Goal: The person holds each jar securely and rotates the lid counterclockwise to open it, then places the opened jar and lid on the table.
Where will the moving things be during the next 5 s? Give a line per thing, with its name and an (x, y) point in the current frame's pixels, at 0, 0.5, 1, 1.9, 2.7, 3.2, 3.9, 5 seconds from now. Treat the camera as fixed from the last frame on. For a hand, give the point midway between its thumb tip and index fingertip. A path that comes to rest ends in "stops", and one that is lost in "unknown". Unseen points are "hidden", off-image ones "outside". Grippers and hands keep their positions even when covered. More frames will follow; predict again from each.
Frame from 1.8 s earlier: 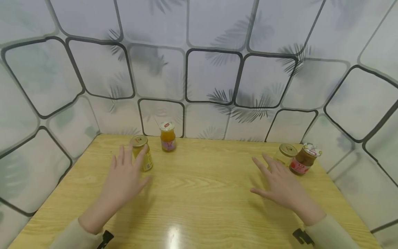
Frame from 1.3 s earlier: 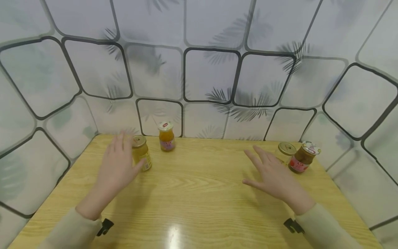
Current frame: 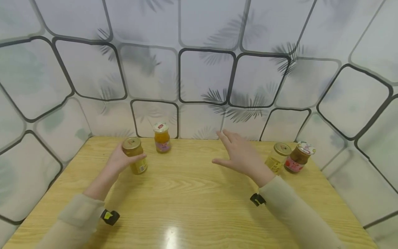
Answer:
glass jar of yellow jam: (136, 156) (136, 156) (137, 157) (159, 162) (185, 164) (195, 166) (201, 176) (204, 180)
gold metal lid: (131, 143) (132, 144) (132, 144) (156, 148) (186, 150) (196, 154) (200, 156) (205, 159)
left hand: (137, 147) (139, 148) (141, 152) (162, 159) (190, 160) (199, 163) (209, 165) (211, 174)
right hand: (215, 146) (207, 153) (199, 159) (197, 161) (198, 154) (193, 153) (193, 151) (206, 163)

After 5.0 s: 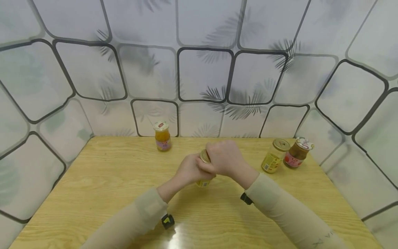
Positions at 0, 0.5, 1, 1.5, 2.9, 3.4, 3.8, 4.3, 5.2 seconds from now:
glass jar of yellow jam: (205, 177) (207, 177) (208, 180) (211, 178) (214, 178) (216, 176) (217, 172) (217, 169) (225, 157)
gold metal lid: (205, 156) (206, 158) (210, 164) (213, 162) (217, 161) (219, 159) (221, 155) (229, 153) (252, 167)
left hand: (212, 171) (214, 173) (216, 179) (217, 177) (221, 177) (223, 174) (223, 174) (224, 169) (233, 158)
right hand: (206, 159) (207, 161) (208, 165) (206, 168) (212, 164) (214, 162) (215, 158) (223, 155) (247, 166)

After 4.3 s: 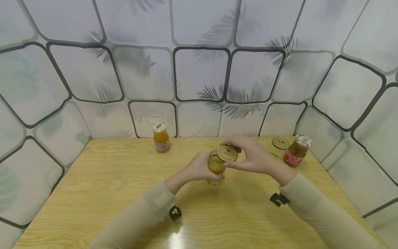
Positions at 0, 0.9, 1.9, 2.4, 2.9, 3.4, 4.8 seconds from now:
glass jar of yellow jam: (216, 169) (224, 157) (237, 160) (239, 163) (245, 169) (248, 169) (255, 166)
gold metal lid: (228, 153) (251, 166) (256, 185) (255, 194) (255, 196) stops
left hand: (223, 169) (232, 158) (244, 162) (247, 165) (251, 171) (255, 171) (258, 168)
right hand: (221, 155) (246, 165) (252, 185) (254, 194) (255, 197) stops

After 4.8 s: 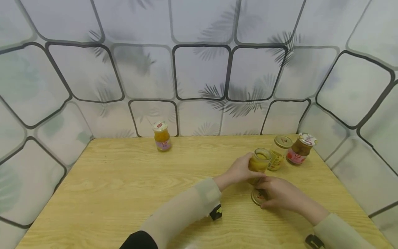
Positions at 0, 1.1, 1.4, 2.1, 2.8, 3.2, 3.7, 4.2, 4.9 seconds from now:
left hand: (261, 167) (262, 169) (260, 164) (226, 131) (188, 112) (168, 110) (162, 120) (162, 127) (167, 133)

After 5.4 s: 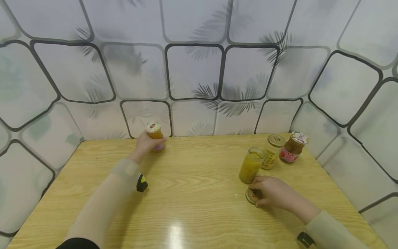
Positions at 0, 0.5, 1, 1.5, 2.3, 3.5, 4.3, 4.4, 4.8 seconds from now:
orange jam jar with purple label: (156, 138) (156, 138) (156, 138) (156, 139) (165, 136) (194, 157) (203, 166) (205, 168) (208, 171)
white lid with red logo: (153, 127) (153, 127) (153, 127) (152, 127) (161, 122) (193, 141) (205, 151) (206, 152) (210, 157)
left hand: (161, 135) (160, 136) (158, 137) (159, 137) (169, 136) (200, 158) (211, 168) (212, 169) (215, 173)
right hand: (252, 197) (252, 197) (252, 197) (252, 198) (252, 198) (252, 197) (240, 179) (236, 176) (224, 161)

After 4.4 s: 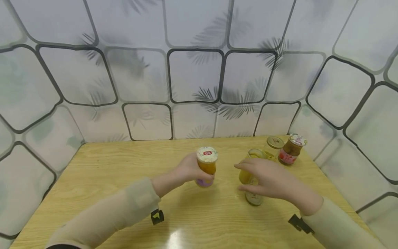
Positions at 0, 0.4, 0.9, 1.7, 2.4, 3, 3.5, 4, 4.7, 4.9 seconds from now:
orange jam jar with purple label: (206, 169) (210, 173) (214, 177) (213, 179) (214, 181) (213, 182) (213, 186) (211, 182) (210, 179) (209, 177)
white lid with red logo: (207, 154) (211, 158) (216, 162) (216, 164) (217, 168) (216, 169) (215, 174) (213, 170) (212, 167) (214, 165)
left hand: (213, 170) (216, 174) (220, 179) (220, 181) (221, 184) (221, 184) (220, 187) (218, 185) (215, 182) (214, 180)
right hand: (237, 177) (225, 162) (210, 161) (210, 165) (211, 169) (211, 171) (210, 176) (210, 171) (212, 168) (213, 166)

